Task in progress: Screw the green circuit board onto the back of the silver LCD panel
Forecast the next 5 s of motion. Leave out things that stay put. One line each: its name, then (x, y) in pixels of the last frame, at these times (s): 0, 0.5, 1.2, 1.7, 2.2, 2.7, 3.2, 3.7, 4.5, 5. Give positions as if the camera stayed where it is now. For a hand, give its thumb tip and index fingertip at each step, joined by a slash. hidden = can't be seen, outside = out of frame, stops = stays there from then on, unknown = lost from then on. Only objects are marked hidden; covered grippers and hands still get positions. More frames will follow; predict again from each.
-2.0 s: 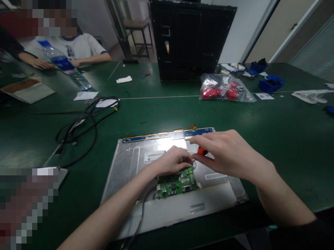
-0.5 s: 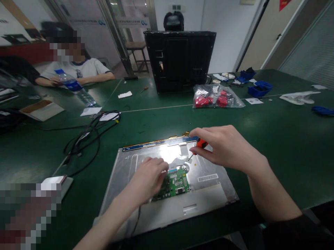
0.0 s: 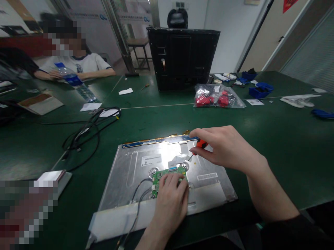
orange and black screwdriver: (199, 147) (198, 147) (197, 169) (196, 170) (207, 161) (208, 179) (208, 186) (206, 184) (205, 186) (191, 184)
left hand: (185, 187)/(190, 189) (185, 186)/(189, 189) (186, 187)/(189, 189) (188, 189)/(190, 190) (185, 223)/(192, 212) (190, 218)/(190, 196) (189, 217)/(189, 195) stops
right hand: (193, 149)/(192, 139) (192, 150)/(191, 140) (198, 172)/(196, 168) (197, 173)/(195, 169) (202, 168)/(206, 157) (206, 172)/(211, 175) (206, 181)/(211, 184) (205, 180)/(209, 183) (204, 182)/(208, 184) (180, 194)/(190, 183)

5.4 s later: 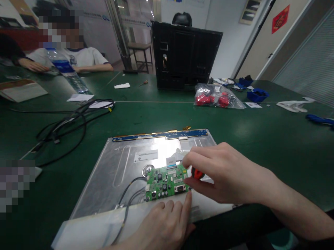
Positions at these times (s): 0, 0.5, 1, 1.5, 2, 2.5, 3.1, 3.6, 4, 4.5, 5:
orange and black screwdriver: (196, 174) (202, 170) (202, 171) (202, 173) (203, 171) (202, 172) (203, 173) (203, 173) (205, 171) (202, 173) (200, 174)
right hand: (190, 179)/(192, 175) (203, 178)/(200, 173) (198, 177)/(199, 171) (202, 181)/(199, 174) (199, 176)/(202, 172) (204, 176)/(201, 173) (209, 178)/(200, 174) (209, 181)/(199, 175) (200, 177)/(203, 171) (204, 175)/(198, 171) (205, 176)/(194, 170)

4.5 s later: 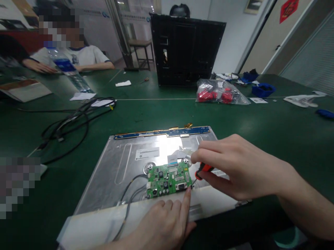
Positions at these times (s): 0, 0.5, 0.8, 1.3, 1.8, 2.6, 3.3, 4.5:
right hand: (205, 174)/(198, 170) (206, 175)/(194, 169) (204, 173)/(198, 170) (208, 178)/(197, 173) (203, 176)/(199, 170) (203, 182)/(200, 172) (206, 181)/(203, 173) (206, 179)/(204, 176)

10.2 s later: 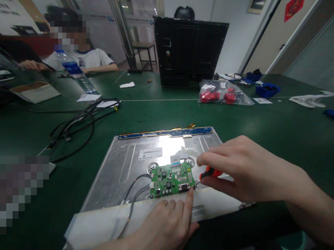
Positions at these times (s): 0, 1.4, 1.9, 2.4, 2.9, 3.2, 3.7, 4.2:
right hand: (207, 179)/(207, 174) (211, 180)/(201, 176) (209, 182)/(200, 174) (210, 179)/(200, 175) (208, 183)/(201, 175) (214, 183)/(205, 179) (207, 181)/(198, 172) (210, 180)/(202, 175)

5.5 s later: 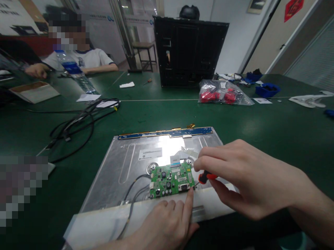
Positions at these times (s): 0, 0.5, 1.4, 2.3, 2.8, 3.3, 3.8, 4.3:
right hand: (215, 187)/(200, 180) (206, 180)/(205, 177) (205, 179)/(204, 173) (212, 184)/(203, 178) (206, 179)/(202, 174) (211, 181)/(202, 177) (211, 183)/(201, 177) (206, 180)/(204, 174)

